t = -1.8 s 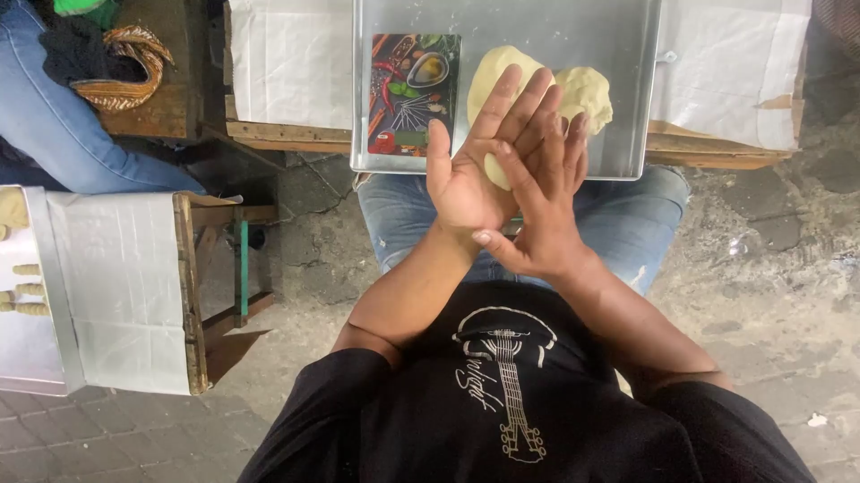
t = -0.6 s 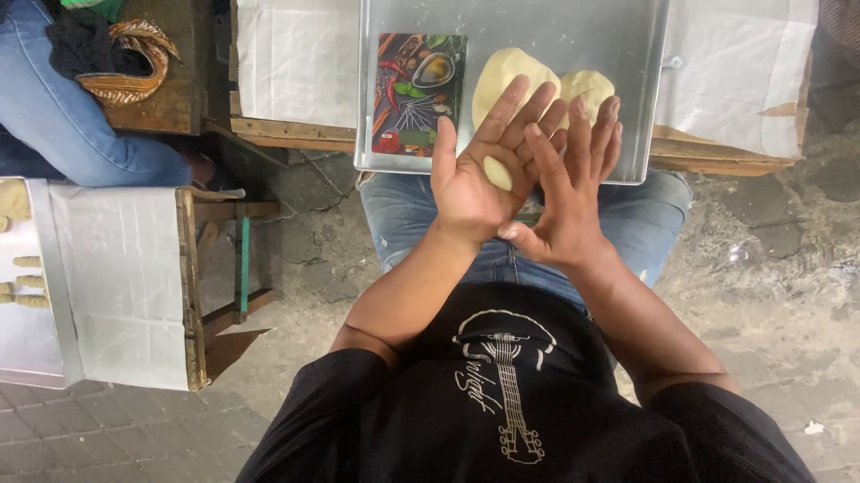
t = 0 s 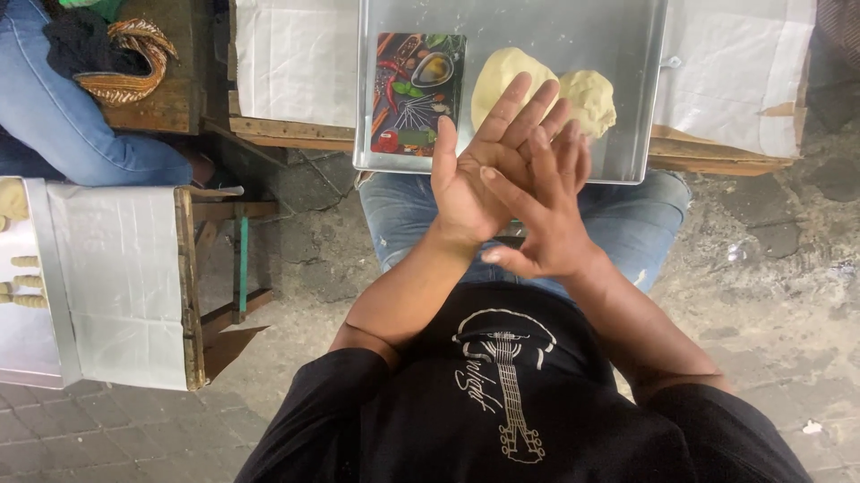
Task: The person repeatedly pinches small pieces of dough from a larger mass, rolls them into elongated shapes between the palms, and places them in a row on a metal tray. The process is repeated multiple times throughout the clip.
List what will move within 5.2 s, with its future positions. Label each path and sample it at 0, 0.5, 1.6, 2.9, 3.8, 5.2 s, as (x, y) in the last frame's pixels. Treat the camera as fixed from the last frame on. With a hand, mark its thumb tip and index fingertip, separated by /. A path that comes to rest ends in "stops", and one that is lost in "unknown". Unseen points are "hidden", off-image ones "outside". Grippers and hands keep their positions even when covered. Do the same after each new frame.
small tapered dough piece: hidden hidden (538, 156) (541, 165) (538, 172) (537, 179)
left hand: (444, 118)/(526, 80) (447, 108)/(538, 79) (529, 175)/(535, 137) (529, 183)/(537, 149) (529, 185)/(537, 157) (531, 195)/(533, 164)
right hand: (486, 257)/(485, 174) (474, 253)/(480, 159) (531, 174)/(550, 148) (543, 182)/(547, 145) (539, 192)/(544, 149) (536, 191)/(540, 160)

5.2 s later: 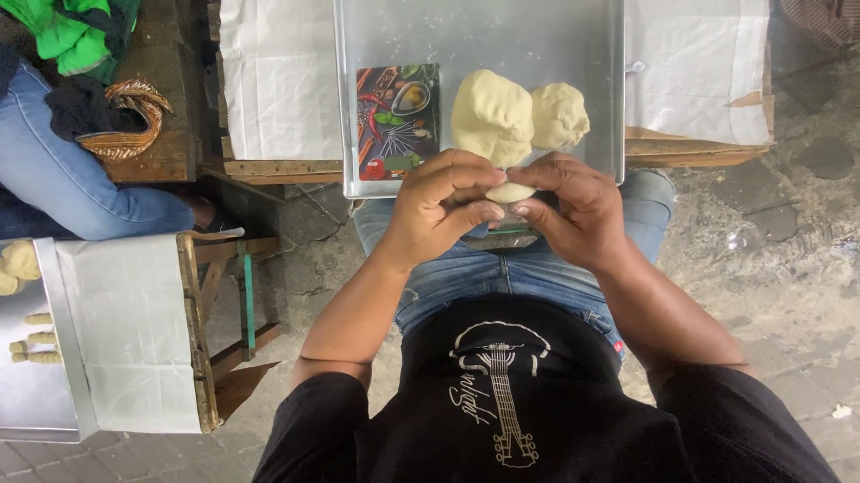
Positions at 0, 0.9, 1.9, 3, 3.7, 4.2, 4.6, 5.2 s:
small tapered dough piece: (509, 193) (511, 187) (507, 187) (507, 186) (510, 189) (501, 180) (491, 171) (481, 164)
left hand: (504, 209)/(502, 180) (499, 199)/(506, 174) (490, 194)/(492, 174) (501, 200)/(504, 168) (500, 198)/(503, 182) (456, 168)/(477, 155) (480, 178)/(484, 149) (481, 177)/(475, 148)
right hand: (510, 204)/(511, 175) (516, 201)/(520, 169) (523, 202)/(525, 176) (519, 196)/(523, 174) (514, 197)/(512, 174) (495, 197)/(497, 169) (499, 192)/(516, 154) (486, 176)/(496, 164)

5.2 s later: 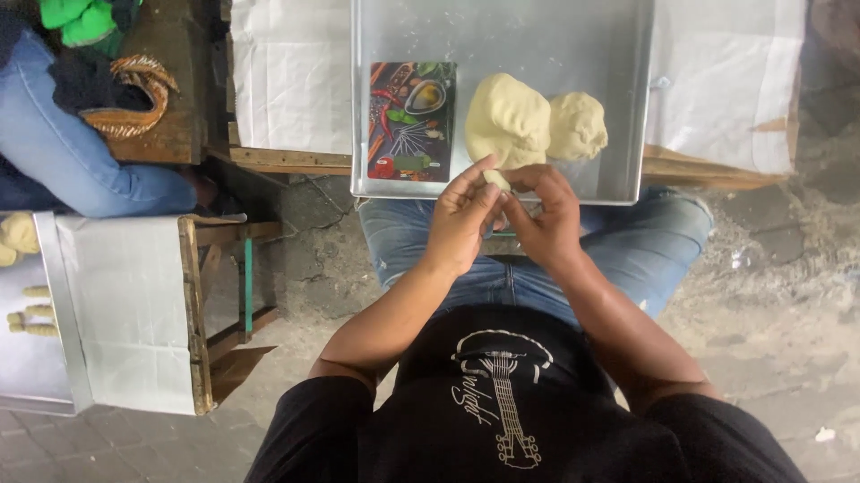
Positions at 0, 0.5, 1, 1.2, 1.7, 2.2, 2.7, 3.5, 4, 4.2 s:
small tapered dough piece: (496, 180) (405, 48) outside outside outside outside outside outside stops
left hand: (494, 190)/(490, 160) (402, 52)/(395, 37) outside outside outside outside outside outside outside outside
right hand: (500, 193)/(511, 181) (519, 209)/(517, 198) (536, 207)/(534, 200) (546, 204)/(546, 200) (549, 199)/(547, 194) (547, 202)/(547, 197) (558, 196)/(558, 190) (565, 193)/(562, 189) (562, 195)/(560, 191) (570, 188)/(568, 183)

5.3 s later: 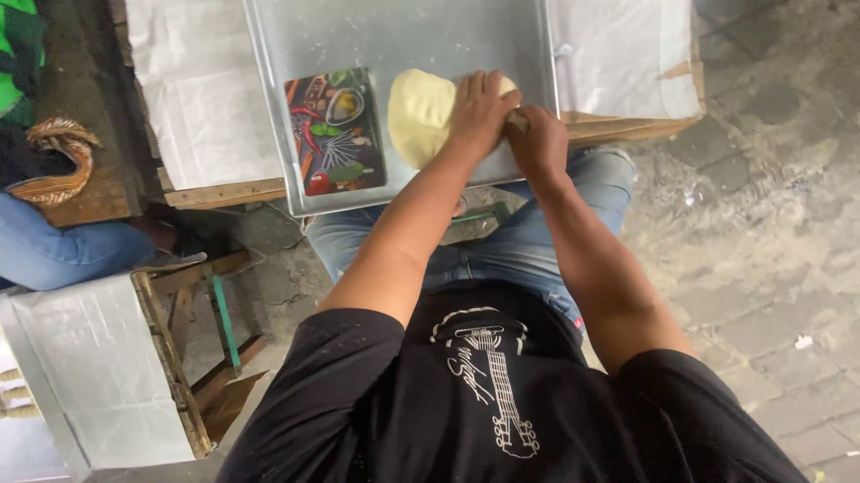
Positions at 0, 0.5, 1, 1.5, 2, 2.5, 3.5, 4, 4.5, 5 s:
small rounded dough piece: (516, 121) (516, 123) (516, 125) (518, 125) (549, 139) (518, 158) (458, 198) (389, 192) (338, 139) (381, 146)
left hand: (502, 110)/(510, 100) (522, 136)/(521, 84) (512, 115)/(514, 116) (508, 112)/(513, 115) (515, 150)/(527, 76) (512, 157)/(513, 134) (476, 201)/(470, 194) (396, 206)/(389, 188) (309, 146)/(323, 114) (371, 147)/(375, 137)
right hand: (515, 125)/(514, 126) (531, 130)/(546, 111) (524, 128)/(518, 130) (517, 128)/(510, 132) (553, 148)/(552, 134) (532, 174)/(539, 145) (471, 210)/(468, 211) (504, 127)/(499, 118) (520, 194)/(517, 183) (425, 201)/(419, 189)

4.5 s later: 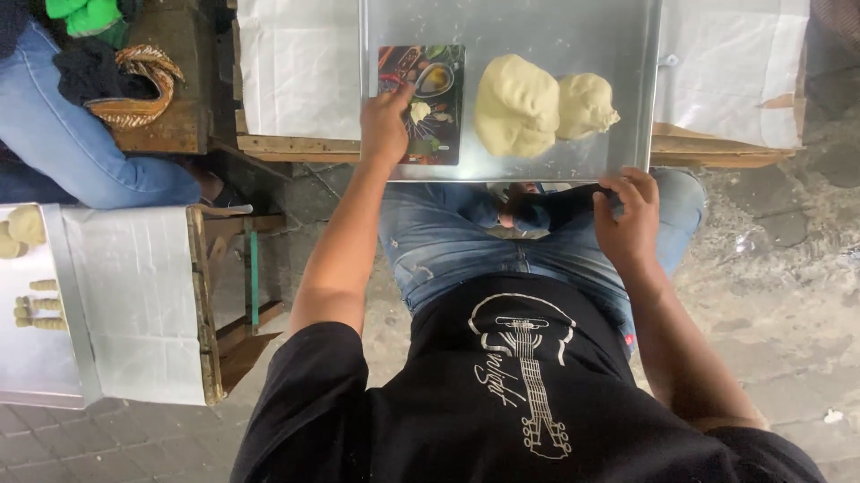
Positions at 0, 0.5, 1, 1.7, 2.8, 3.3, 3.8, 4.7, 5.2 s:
small rounded dough piece: (419, 111) (470, 122) (513, 184) (520, 178) (536, 210) (543, 198) (530, 201) (548, 212) (544, 208)
left hand: (390, 113)/(411, 84) (462, 120)/(465, 112) (512, 196)/(516, 178) (509, 180)/(525, 175) (546, 217)/(550, 186) (543, 202)/(551, 184) (511, 196)/(536, 181) (526, 209)/(534, 188) (525, 201)/(533, 199)
right hand: (600, 195)/(599, 183) (511, 180)/(508, 167) (520, 191)/(528, 170) (521, 190)/(519, 184) (555, 186)/(547, 188) (559, 182)/(549, 175) (528, 208)/(544, 185) (559, 207)/(544, 201) (541, 216)/(539, 196)

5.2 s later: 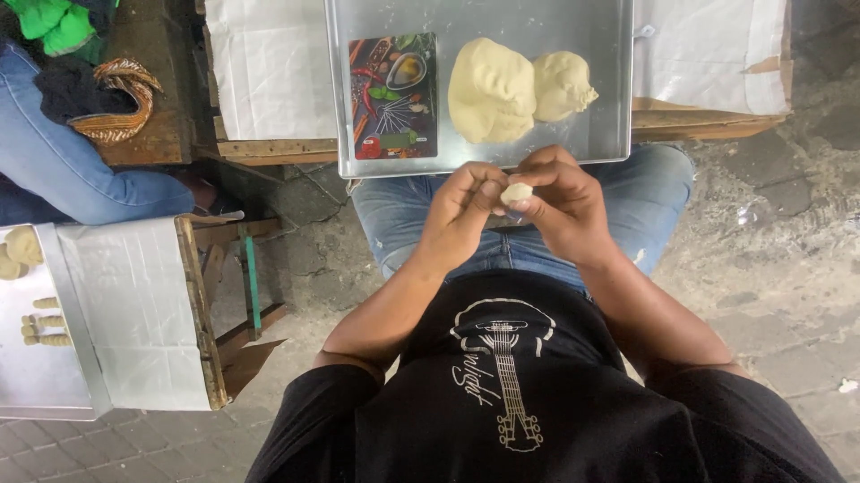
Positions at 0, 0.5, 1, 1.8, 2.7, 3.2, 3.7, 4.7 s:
small rounded dough piece: (516, 193) (495, 180) (499, 189) (504, 204) (519, 202) (517, 198) (520, 205) hidden
left hand: (496, 187)/(505, 185) (496, 188)/(495, 168) (510, 205)/(512, 160) (508, 185)/(525, 138) (505, 194)/(481, 129) (494, 191)/(499, 131) (498, 195)/(495, 134) (441, 182)/(506, 167)
right hand: (512, 202)/(509, 181) (500, 202)/(514, 162) (504, 191)/(499, 179) (482, 224)/(511, 140) (498, 198)/(502, 187) (505, 199)/(498, 181) (509, 208)/(506, 190) (443, 329)/(417, 205)

